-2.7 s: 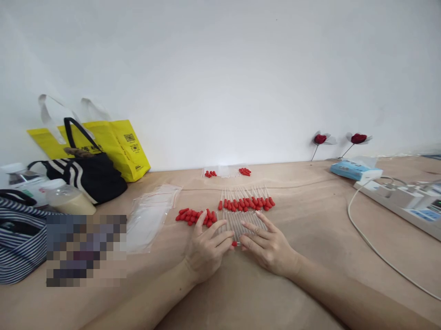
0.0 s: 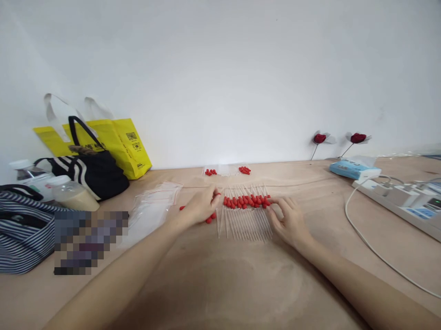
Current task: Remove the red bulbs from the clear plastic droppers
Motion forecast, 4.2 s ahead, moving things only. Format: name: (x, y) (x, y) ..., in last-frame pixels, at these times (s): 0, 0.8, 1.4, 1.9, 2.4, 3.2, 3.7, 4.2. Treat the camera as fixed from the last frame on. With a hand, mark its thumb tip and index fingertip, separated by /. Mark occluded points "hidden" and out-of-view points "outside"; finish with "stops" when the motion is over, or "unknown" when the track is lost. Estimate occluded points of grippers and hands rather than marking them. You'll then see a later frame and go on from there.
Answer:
red dropper bulb: (218, 192) (234, 227) (234, 235) (233, 237) (199, 197) (200, 204) hidden hidden
clear dropper tube: (223, 188) (243, 228) (241, 235) (239, 237) (270, 210) (263, 222) (267, 224) (267, 224)
left hand: (217, 197)/(217, 198) (234, 229)/(235, 228) (234, 234)/(236, 234) (231, 236)/(232, 240) (197, 200)/(203, 196) (202, 200)/(194, 203) (225, 196)/(219, 199) unknown
right hand: (270, 209)/(267, 203) (246, 229)/(238, 223) (249, 236)/(240, 233) (251, 239)/(242, 236) (271, 214)/(267, 210) (263, 210)/(262, 215) (267, 211)/(263, 215) (270, 210)/(265, 212)

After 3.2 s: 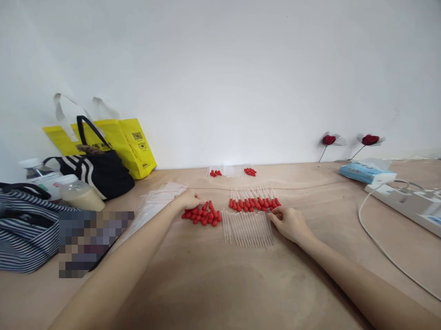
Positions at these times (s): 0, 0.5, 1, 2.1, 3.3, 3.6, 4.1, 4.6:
red dropper bulb: (231, 203) (231, 203) hidden (239, 233) (229, 223) (198, 193) (194, 194) (190, 190)
clear dropper tube: (231, 193) (231, 193) hidden (249, 233) (277, 208) (279, 216) (274, 227) (274, 227)
left hand: (206, 201)/(199, 205) (230, 198)/(224, 200) unknown
right hand: (271, 214)/(269, 218) (275, 215)/(270, 218) (278, 214)/(272, 216) (254, 234)/(244, 228) (284, 213)/(276, 213) (291, 220)/(276, 216) (280, 221)/(270, 223) (279, 221)/(270, 221)

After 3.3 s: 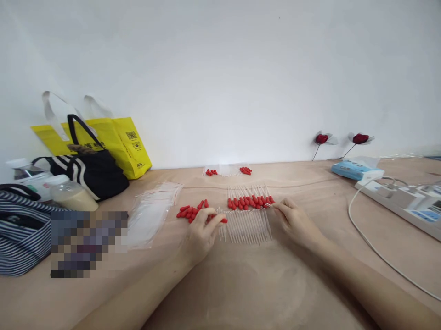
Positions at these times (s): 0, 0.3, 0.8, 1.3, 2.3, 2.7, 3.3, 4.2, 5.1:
red dropper bulb: (224, 221) (194, 192) (189, 194) (185, 190) hidden hidden hidden hidden hidden
clear dropper tube: (270, 205) (273, 213) (268, 224) (268, 225) (268, 227) hidden hidden hidden hidden
red dropper bulb: (230, 204) (230, 204) (230, 204) (230, 204) hidden hidden (232, 233) (233, 243) (219, 225)
clear dropper tube: (229, 193) (229, 193) (229, 193) (229, 193) hidden hidden (242, 233) (240, 243) (258, 212)
left hand: (217, 221)/(223, 215) (193, 196)/(193, 193) (201, 200)/(192, 204) (193, 193)/(188, 196) unknown
right hand: (277, 211)/(270, 210) (284, 217)/(271, 214) (274, 219)/(265, 220) (273, 218)/(265, 218) (269, 218)/(262, 214) (271, 212)/(267, 209) (247, 234)/(237, 224) (246, 243)/(239, 241) (266, 219)/(259, 210)

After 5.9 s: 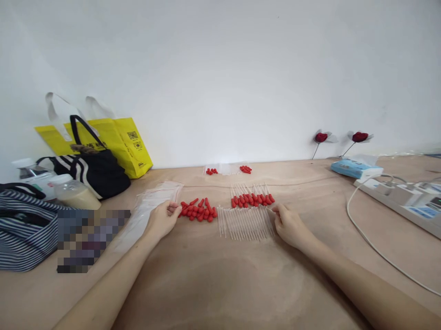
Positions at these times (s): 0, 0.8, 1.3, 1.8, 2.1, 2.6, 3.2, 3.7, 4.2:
red dropper bulb: (271, 198) (271, 198) (271, 198) (270, 197) (265, 195) (230, 211) (230, 233) (208, 221) (188, 207)
clear dropper tube: (267, 188) (267, 188) (267, 188) (266, 188) (258, 187) (247, 202) (239, 233) (256, 227) (280, 209)
left hand: (182, 208)/(179, 209) (181, 207)/(179, 208) (183, 206)/(183, 207) (214, 228)/(218, 229) (238, 219)/(242, 219) (234, 214)/(236, 213) (231, 234)/(236, 228) (212, 226)/(219, 225) (189, 208)/(192, 200)
right hand: (282, 218)/(272, 215) (273, 218)/(265, 215) (272, 205)/(269, 203) (269, 200)/(269, 203) (269, 200)/(265, 200) (258, 219)/(254, 214) (244, 234)/(234, 230) (254, 228)/(248, 227) (289, 212)/(279, 211)

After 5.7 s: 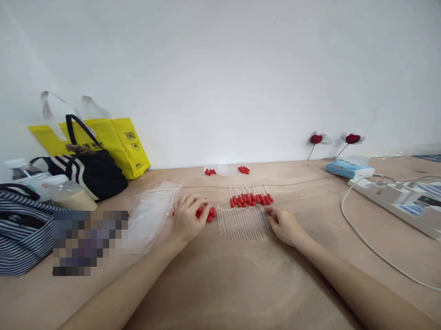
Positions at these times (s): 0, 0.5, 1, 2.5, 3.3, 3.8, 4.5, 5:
red dropper bulb: (270, 198) (268, 199) (259, 199) (216, 223) (230, 234) (231, 240) (192, 198) (201, 200)
clear dropper tube: (265, 188) (264, 189) hidden (231, 206) (239, 234) (239, 240) (268, 205) (273, 218)
left hand: (207, 206)/(208, 206) (211, 216)/(214, 218) (212, 218)/(214, 220) (221, 226)/(221, 221) (230, 233)/(233, 227) (228, 239)/(230, 241) (199, 198)/(201, 195) (206, 197)/(201, 196)
right hand: (272, 218)/(264, 212) (260, 203)/(259, 199) (260, 201)/(258, 204) (275, 209)/(269, 208) (243, 233)/(238, 228) (243, 239)/(242, 237) (272, 208)/(267, 212) (277, 212)/(272, 215)

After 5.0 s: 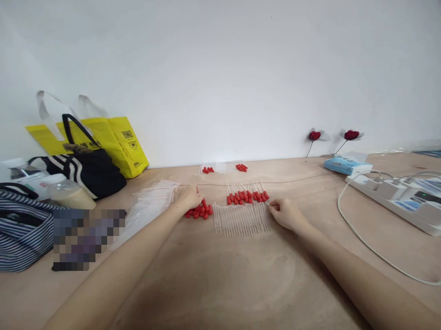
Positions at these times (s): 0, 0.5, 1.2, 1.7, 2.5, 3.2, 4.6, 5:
red dropper bulb: (265, 195) (265, 195) (265, 197) (249, 207) (227, 229) (230, 240) (173, 201) (174, 203)
clear dropper tube: (261, 185) (261, 185) (261, 188) (262, 222) (237, 227) (237, 240) (270, 207) (269, 213)
left hand: (202, 195)/(198, 194) (227, 239)/(226, 240) (228, 240)/(228, 244) (234, 234)/(234, 226) (224, 230)/(228, 228) (231, 239)/(230, 241) (175, 204)/(169, 203) (180, 203)/(176, 204)
right hand: (273, 209)/(268, 212) (269, 208)/(264, 209) (263, 195)/(268, 199) (250, 201)/(256, 210) (242, 231)/(236, 222) (240, 239)/(238, 237) (274, 210)/(266, 205) (273, 209)/(265, 206)

